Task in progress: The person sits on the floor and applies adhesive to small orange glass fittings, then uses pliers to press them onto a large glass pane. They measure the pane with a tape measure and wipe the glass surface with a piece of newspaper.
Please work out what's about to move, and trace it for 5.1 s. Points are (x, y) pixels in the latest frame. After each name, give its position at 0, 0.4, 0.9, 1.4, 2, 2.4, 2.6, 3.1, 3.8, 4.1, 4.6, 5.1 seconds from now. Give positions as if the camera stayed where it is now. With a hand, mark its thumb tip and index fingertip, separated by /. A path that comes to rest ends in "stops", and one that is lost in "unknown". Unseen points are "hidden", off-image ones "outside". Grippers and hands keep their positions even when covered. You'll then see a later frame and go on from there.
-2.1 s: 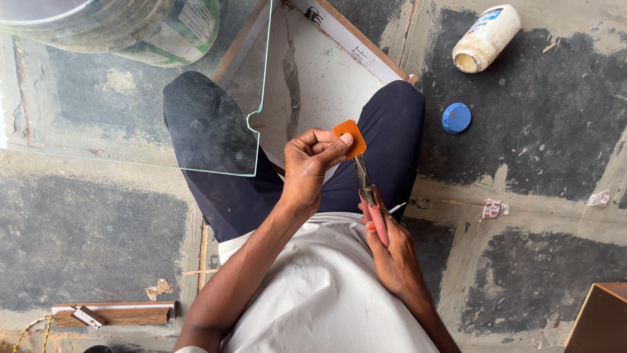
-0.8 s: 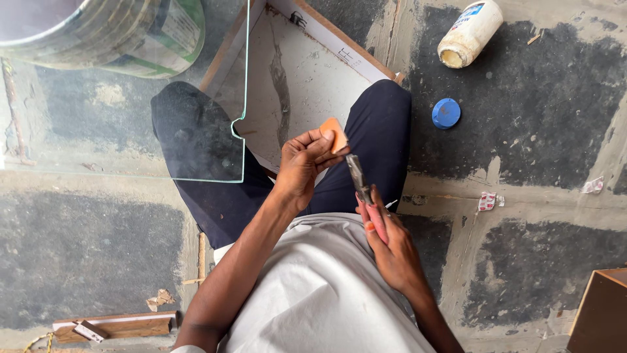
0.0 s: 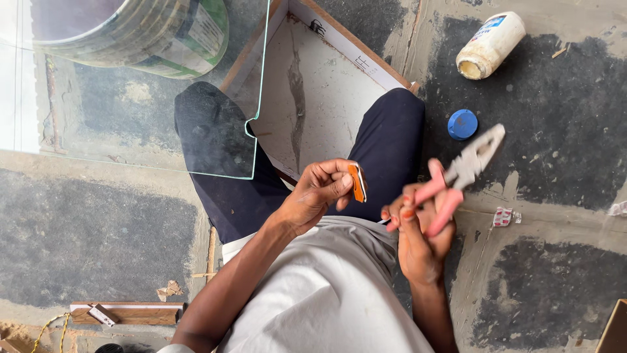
orange glass fitting: (358, 182) (340, 192) (382, 194) (448, 201) (330, 167) (311, 148) (284, 138) (286, 138) (287, 138) (288, 138) stops
pink-handled pliers: (451, 179) (408, 163) (447, 154) (521, 176) (392, 126) (392, 121) (413, 162) (411, 172) (320, 186) (315, 195) (320, 186) (334, 161)
left hand: (352, 178)/(361, 177) (350, 188)/(346, 202) (327, 147)/(318, 105) (369, 182)/(365, 161) (308, 137)/(306, 95) (321, 140)/(334, 139) (300, 131)/(300, 136) (301, 127)/(302, 133) (300, 134)/(304, 139) (302, 133)/(303, 137) (302, 131)/(304, 136) (287, 126)/(298, 106)
right hand: (406, 208)/(432, 166) (361, 211)/(384, 161) (384, 202)/(423, 145) (450, 209)/(494, 169) (328, 178)/(371, 121) (331, 163)/(377, 118) (365, 186)/(400, 153) (367, 198)/(398, 165) (301, 199)/(306, 200) (293, 205)/(302, 211) (298, 195)/(309, 203) (316, 175)/(325, 177)

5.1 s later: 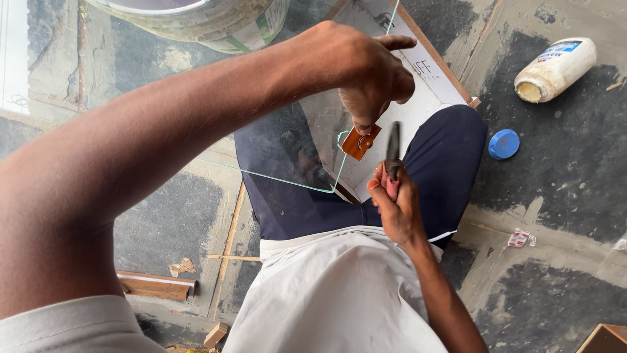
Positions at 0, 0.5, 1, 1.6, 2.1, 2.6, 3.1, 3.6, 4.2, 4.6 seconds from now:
orange glass fitting: (361, 141) (356, 144) (357, 140) (354, 137) (351, 135) stops
pink-handled pliers: (393, 170) (388, 172) (379, 176) (370, 170) (376, 166) (364, 179) (365, 174) (360, 175) (366, 160) (363, 162)
left hand: (358, 129)/(367, 106) (360, 127)/(381, 105) (370, 118)/(412, 86) (340, 137)/(343, 31) (334, 136)/(344, 33) (329, 130)/(349, 33) (326, 130)/(350, 35) (325, 130)/(349, 34) (324, 133)/(350, 38) (323, 136)/(349, 41)
right hand: (371, 181)/(379, 184) (375, 181)/(382, 182) (351, 182)/(360, 189) (348, 176)/(359, 180) (351, 172)/(362, 176) (347, 182)/(354, 185) (344, 177)/(352, 184) (345, 176)/(350, 180) (350, 163)/(357, 169) (349, 165)/(352, 168)

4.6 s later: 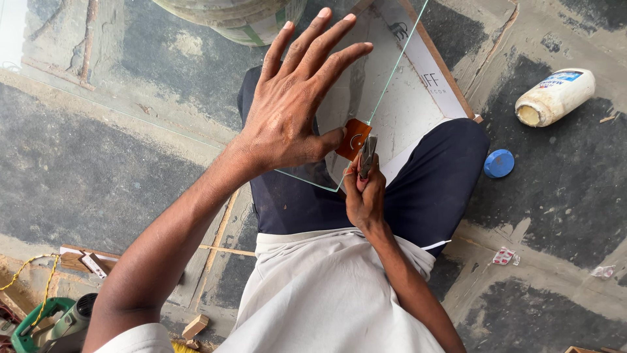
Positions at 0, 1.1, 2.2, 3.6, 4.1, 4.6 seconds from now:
pink-handled pliers: (364, 167) (365, 162) (369, 181) (357, 179) stops
right hand: (350, 169)/(353, 172) (350, 168)/(354, 168) (346, 179)/(352, 183) (342, 179)/(348, 180) stops

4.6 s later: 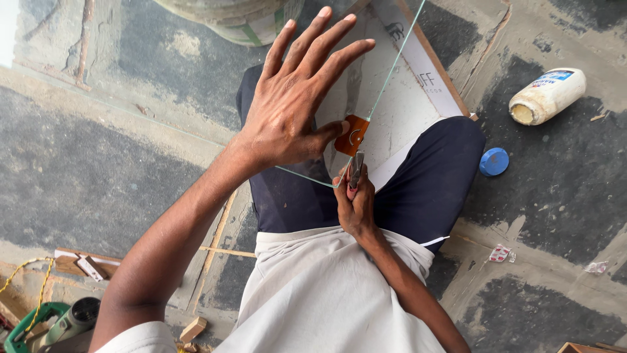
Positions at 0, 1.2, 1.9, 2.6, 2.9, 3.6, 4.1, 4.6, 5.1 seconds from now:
pink-handled pliers: (355, 176) (456, 248) stops
left hand: (334, 128)/(369, 43) (296, 59)/(297, 106) (329, 76)/(331, 72) (308, 56)/(312, 27) (313, 64)/(311, 28) (305, 64)/(302, 31) (382, 21)/outside (541, 153)/(575, 106) (425, 237)/(428, 226)
right hand: (337, 177)/(343, 180) (426, 174)/(451, 144) (384, 178)/(407, 99) (413, 141)/(416, 87) (437, 124)/(431, 71) (462, 138)/(463, 75) (408, 79)/(448, 19) (519, 115)/(598, 63) (474, 220)/(476, 214)

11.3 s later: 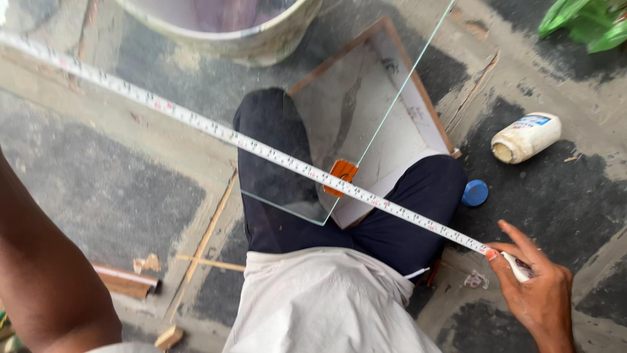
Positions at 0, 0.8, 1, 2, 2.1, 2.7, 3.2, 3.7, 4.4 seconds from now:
small white tape measure: (518, 268) (405, 228) (381, 211) (392, 255) (395, 259) (464, 333) (464, 333) (464, 333) hidden
right hand: (491, 255)/(503, 227) (390, 219)/(392, 213) (373, 203)/(376, 200) (409, 244)/(412, 244) (436, 242)/(441, 240) (443, 313)/(469, 245) (440, 212)/(448, 163) outside unknown

